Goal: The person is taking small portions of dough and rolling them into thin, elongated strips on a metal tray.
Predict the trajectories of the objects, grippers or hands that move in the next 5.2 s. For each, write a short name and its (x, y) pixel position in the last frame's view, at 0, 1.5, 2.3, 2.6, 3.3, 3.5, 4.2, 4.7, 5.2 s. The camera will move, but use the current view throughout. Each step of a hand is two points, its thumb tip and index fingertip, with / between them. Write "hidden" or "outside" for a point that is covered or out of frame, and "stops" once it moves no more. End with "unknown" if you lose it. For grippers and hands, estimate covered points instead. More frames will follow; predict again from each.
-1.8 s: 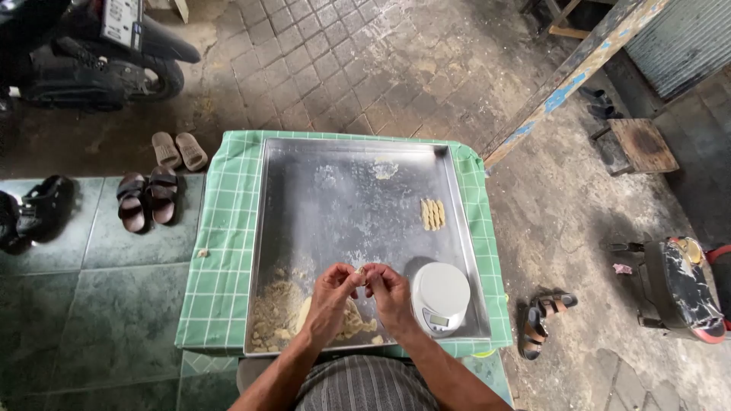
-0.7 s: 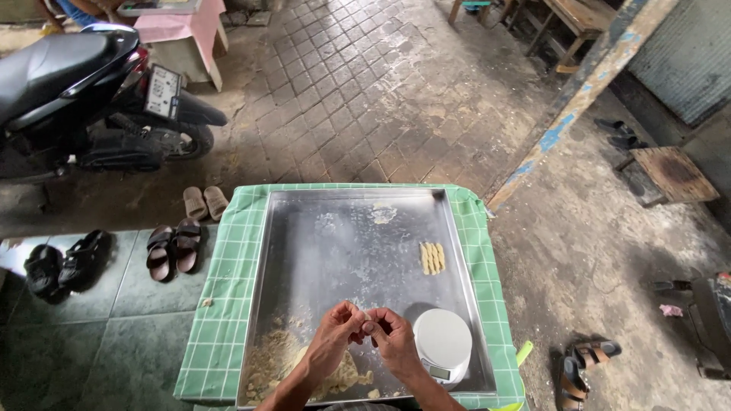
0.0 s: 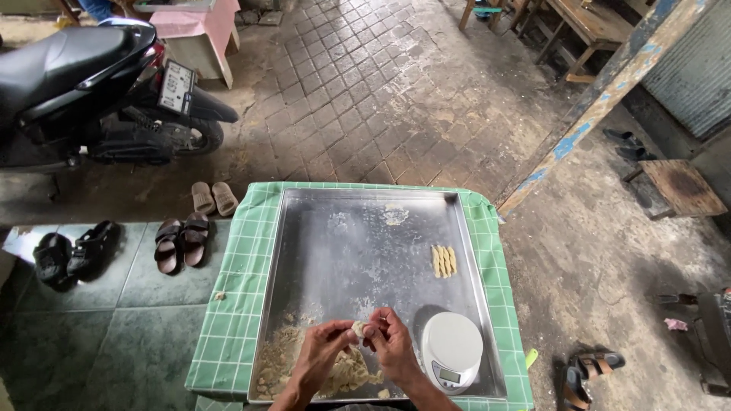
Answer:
small piece of dough: (360, 329) (367, 330) (365, 320) (368, 319) (371, 322) (371, 319) (373, 315) (372, 318) (375, 312)
left hand: (355, 335)/(360, 328) (361, 322)/(363, 333) (360, 321)/(364, 334) (368, 319)/(367, 336) (365, 317)/(369, 314) (361, 315)/(365, 331) (365, 309)/(377, 303) (364, 310)/(367, 326) (370, 311)/(381, 318)
right hand: (364, 326)/(370, 325) (363, 327)/(366, 328) (369, 319)/(373, 322) (367, 325)/(363, 323) (369, 320)/(364, 329) (370, 318)/(370, 324) (377, 310)/(373, 320) (370, 322)/(372, 322) (378, 311)/(377, 312)

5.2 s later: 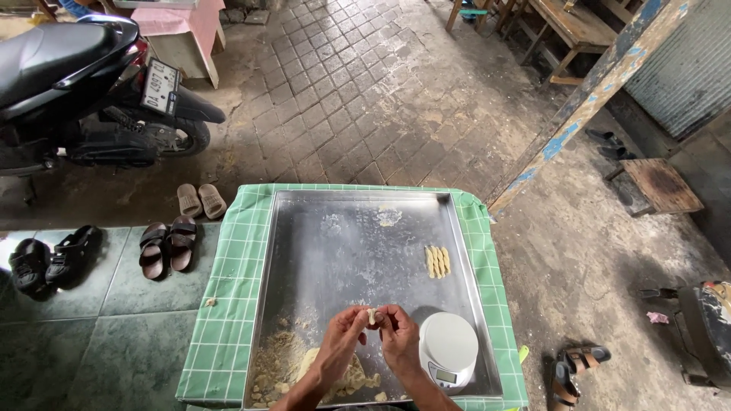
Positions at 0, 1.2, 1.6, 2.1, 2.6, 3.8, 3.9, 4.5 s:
small piece of dough: (372, 315) (361, 308) (363, 317) (364, 317) (358, 320) (368, 315) (368, 316) (369, 322)
left hand: (367, 314)/(378, 321) (360, 308)/(358, 314) (356, 309)/(357, 326) (355, 316)/(362, 324) (352, 321)/(357, 336) (360, 315)/(365, 330) (363, 315)/(366, 331) (362, 323)/(374, 339)
right hand: (375, 314)/(374, 315) (361, 317)/(354, 311) (365, 316)/(369, 317) (364, 320)/(359, 310) (362, 319)/(359, 326) (370, 319)/(370, 314) (366, 325)/(368, 314) (370, 327)/(368, 327)

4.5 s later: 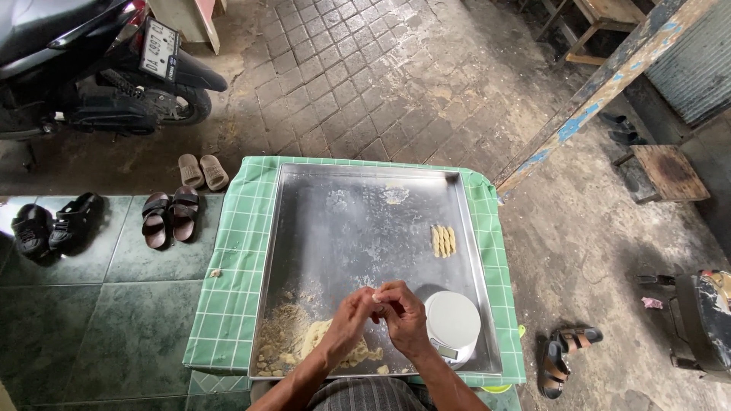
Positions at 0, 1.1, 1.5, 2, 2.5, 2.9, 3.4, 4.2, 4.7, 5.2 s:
small piece of dough: (376, 297) (373, 284) (376, 287) (373, 290) (373, 286) (373, 285) (370, 283) (372, 287) (373, 284) hidden
left hand: (369, 298)/(380, 313) (368, 285)/(373, 294) (370, 288)/(375, 298) (365, 286)/(367, 304) (368, 289)/(374, 307) (369, 285)/(369, 288) (370, 285)/(369, 279) (364, 277)/(369, 284) (362, 283)/(370, 280) (333, 254)/(353, 226)
right hand: (377, 301)/(376, 301) (377, 290)/(375, 278) (384, 282)/(379, 288) (369, 299)/(377, 294) (375, 288)/(376, 285) (379, 283)/(374, 295) (372, 283)/(369, 288) (374, 285)/(373, 281) (377, 281)/(372, 279) (366, 270)/(379, 223)

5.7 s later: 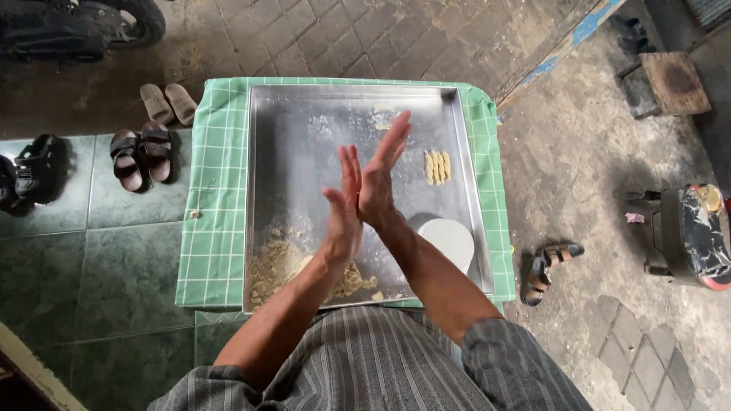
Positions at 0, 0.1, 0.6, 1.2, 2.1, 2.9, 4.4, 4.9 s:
small piece of dough: hidden hidden hidden (339, 195) (350, 211) (353, 212) hidden (353, 193)
left hand: (320, 191)/(340, 146) (318, 171)/(342, 123) (301, 170)/(325, 125) (289, 172)/(329, 144) (345, 207)/(350, 208) (335, 215)/(340, 207) (267, 206)/(248, 186) (270, 205)/(247, 187)
right hand: (366, 158)/(394, 115) (349, 176)/(375, 134) (360, 140)/(368, 108) (369, 133)/(352, 110) (354, 207)/(354, 207) (366, 213)/(364, 210) (316, 224)/(316, 191) (322, 150)/(324, 120)

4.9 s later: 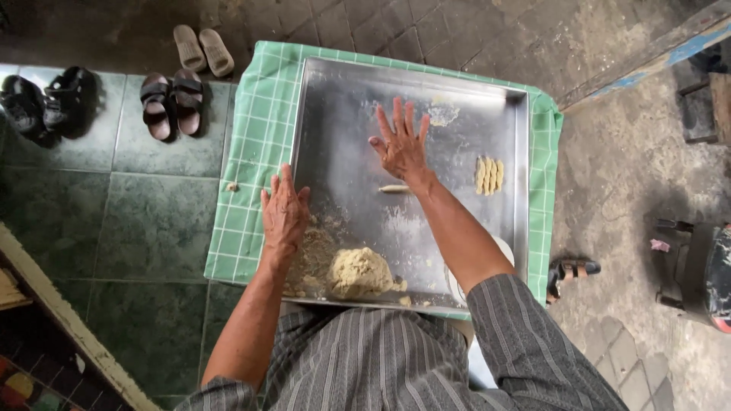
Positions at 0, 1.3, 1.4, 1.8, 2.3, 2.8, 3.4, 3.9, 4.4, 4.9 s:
small piece of dough: (394, 188) hidden hidden hidden hidden (380, 236) (393, 207) stops
right hand: (370, 137)/(377, 106) (358, 194)/(365, 161) (360, 163)/(367, 133) (355, 187)/(364, 150) (358, 152)/(366, 121) (367, 196)/(373, 168) (362, 158)/(366, 127) (366, 181)/(378, 147) (363, 201)/(375, 168) (369, 145)/(375, 118)

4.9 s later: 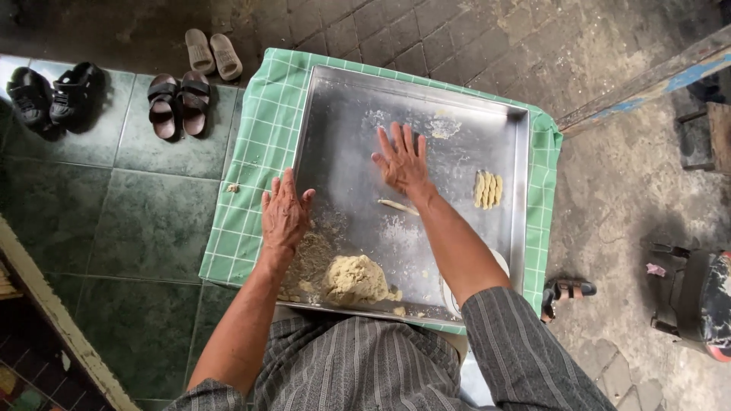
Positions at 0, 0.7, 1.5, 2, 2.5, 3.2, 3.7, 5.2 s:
small piece of dough: (397, 205) (397, 205) (397, 205) (397, 205) (397, 205) (397, 205) hidden (406, 235)
right hand: (371, 155)/(378, 129) (361, 174)/(370, 140) (371, 157)/(382, 128) (357, 207)/(368, 171) (354, 192)/(363, 160) (367, 155)/(370, 128) (372, 202)/(382, 166) (351, 233)/(360, 199)

